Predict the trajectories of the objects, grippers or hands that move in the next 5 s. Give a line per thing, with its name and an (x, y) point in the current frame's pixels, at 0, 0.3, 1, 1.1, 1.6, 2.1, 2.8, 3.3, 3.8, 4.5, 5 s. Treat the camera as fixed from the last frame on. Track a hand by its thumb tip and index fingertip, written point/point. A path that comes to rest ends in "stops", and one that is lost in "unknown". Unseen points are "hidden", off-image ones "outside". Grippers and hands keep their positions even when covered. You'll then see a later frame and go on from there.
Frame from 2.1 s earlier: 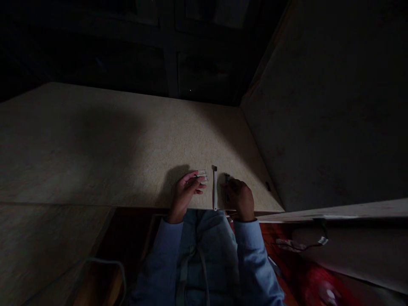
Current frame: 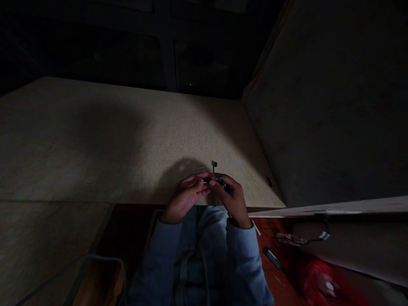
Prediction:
black and silver razor handle: (222, 183) (217, 178) (213, 182) (213, 181) (212, 182) (212, 182) (212, 182) (212, 184) (210, 182) (212, 182) (214, 182)
left hand: (204, 180)/(205, 174) (202, 178)/(200, 169) (206, 187)/(201, 172) (205, 187)/(201, 173) (205, 186)/(202, 173) (206, 188)/(201, 175) (208, 188)/(204, 176) (210, 191)/(208, 178) (205, 187)/(201, 174) (207, 188)/(200, 175) (210, 186)/(205, 175)

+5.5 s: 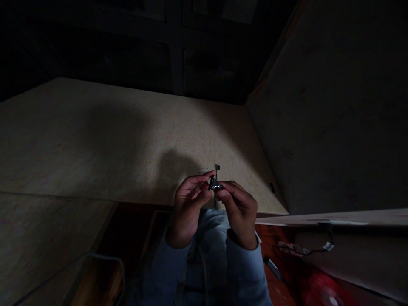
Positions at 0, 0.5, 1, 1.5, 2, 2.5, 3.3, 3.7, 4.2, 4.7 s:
black and silver razor handle: (217, 186) (218, 185) (235, 180) (263, 182) (259, 179) (259, 179) (259, 184) stops
dark razor cartridge: (212, 182) (213, 183) (230, 177) (259, 177) (256, 173) stops
clear plastic cartridge case: hidden hidden (205, 171) (205, 171) (205, 171) (204, 173) (208, 173) (211, 178) (253, 170) hidden
left hand: (213, 190)/(207, 179) (214, 188)/(208, 178) (205, 182)/(202, 175) (211, 182)/(209, 179) (208, 179)/(207, 178) (202, 179)/(199, 169) (206, 181)/(205, 168) (204, 184)/(212, 172) (208, 181)/(209, 172) (205, 179)/(206, 174)
right hand: (218, 191)/(213, 185) (221, 190)/(216, 184) (237, 183)/(232, 182) (260, 179)/(257, 181) (256, 180)/(256, 179) (260, 184)/(260, 181) (213, 183)/(214, 176) (208, 181)/(211, 173) (254, 172)/(257, 171) (267, 178)/(265, 182)

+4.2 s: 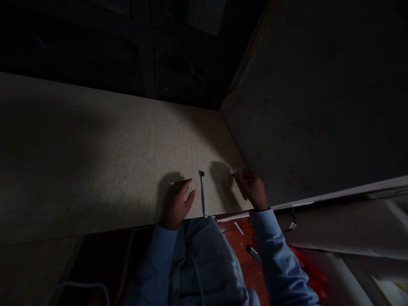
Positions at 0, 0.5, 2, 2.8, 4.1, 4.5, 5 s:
white toothbrush: (204, 194) (204, 194) (233, 182) (232, 187) stops
left hand: (194, 191)/(194, 180) (191, 189)/(191, 183) (191, 188)/(192, 184) (191, 189)/(191, 185) (173, 189)/(193, 185) (177, 194)/(196, 197) (186, 197)/(198, 204)
right hand: (236, 175)/(238, 174) (245, 178)/(244, 181) (232, 183)/(230, 183) (240, 186)/(238, 188) (171, 184)/(165, 184) (171, 174)/(166, 177) (173, 178)/(167, 179)

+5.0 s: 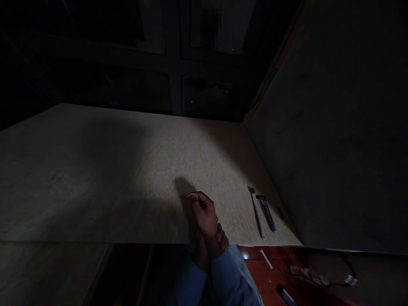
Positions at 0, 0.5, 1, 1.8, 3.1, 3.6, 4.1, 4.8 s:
left hand: (204, 220)/(216, 229) (205, 220)/(215, 223) (206, 214)/(213, 221) (210, 219)/(215, 217) unknown
right hand: (192, 197)/(186, 198) (192, 199)/(185, 197) (191, 201)/(184, 198) (197, 202)/(190, 199) (209, 217)/(203, 213) (278, 212)/(274, 203) (272, 204)/(267, 195) (268, 216)/(267, 203)

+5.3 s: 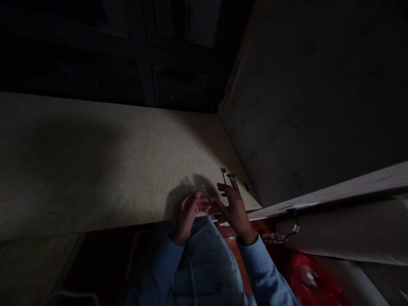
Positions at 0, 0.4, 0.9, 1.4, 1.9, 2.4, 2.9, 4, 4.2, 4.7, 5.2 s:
clear plastic cartridge case: (201, 194) (196, 190) (196, 191) (192, 194) (173, 194) (174, 192) (176, 195) (177, 196) (178, 196) stops
razor cartridge with green strip: (246, 185) (237, 188) (224, 192) (210, 196) (187, 191) (186, 190) (178, 193) (177, 192) (178, 193) stops
left hand: (201, 193)/(203, 194) (201, 193)/(203, 195) (201, 193)/(204, 195) (191, 195)/(195, 197) (172, 192)/(178, 195) (173, 191)/(178, 195) (172, 192)/(181, 197) (178, 194)/(183, 194) (180, 195)/(183, 195) (178, 193)/(183, 194) (181, 195)/(185, 195)
right hand: (217, 196)/(217, 186) (243, 191)/(242, 187) (242, 191)/(239, 189) (211, 197)/(209, 195) (188, 195)/(188, 189) (188, 195)/(186, 191) (185, 195)/(175, 192) (181, 194)/(181, 193) (183, 194)/(183, 193) (184, 195)/(182, 192) (186, 194)/(184, 194)

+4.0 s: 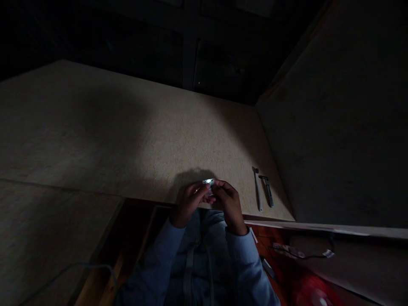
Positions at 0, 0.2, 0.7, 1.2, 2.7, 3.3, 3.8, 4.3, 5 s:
clear plastic cartridge case: (208, 185) (209, 186) (209, 185) (211, 186) (210, 185) (206, 187) (202, 187) (180, 171) (181, 170)
razor cartridge with green strip: (209, 182) (210, 183) (211, 182) (212, 185) (212, 188) (207, 189) (203, 189) (181, 173) (181, 172)
left hand: (212, 185)/(213, 185) (213, 186)/(213, 185) (212, 183)/(213, 184) (214, 186)/(215, 186) (213, 189)/(212, 182) (215, 199)/(204, 174) (211, 194)/(202, 176) (189, 175)/(180, 162) (187, 176)/(181, 164)

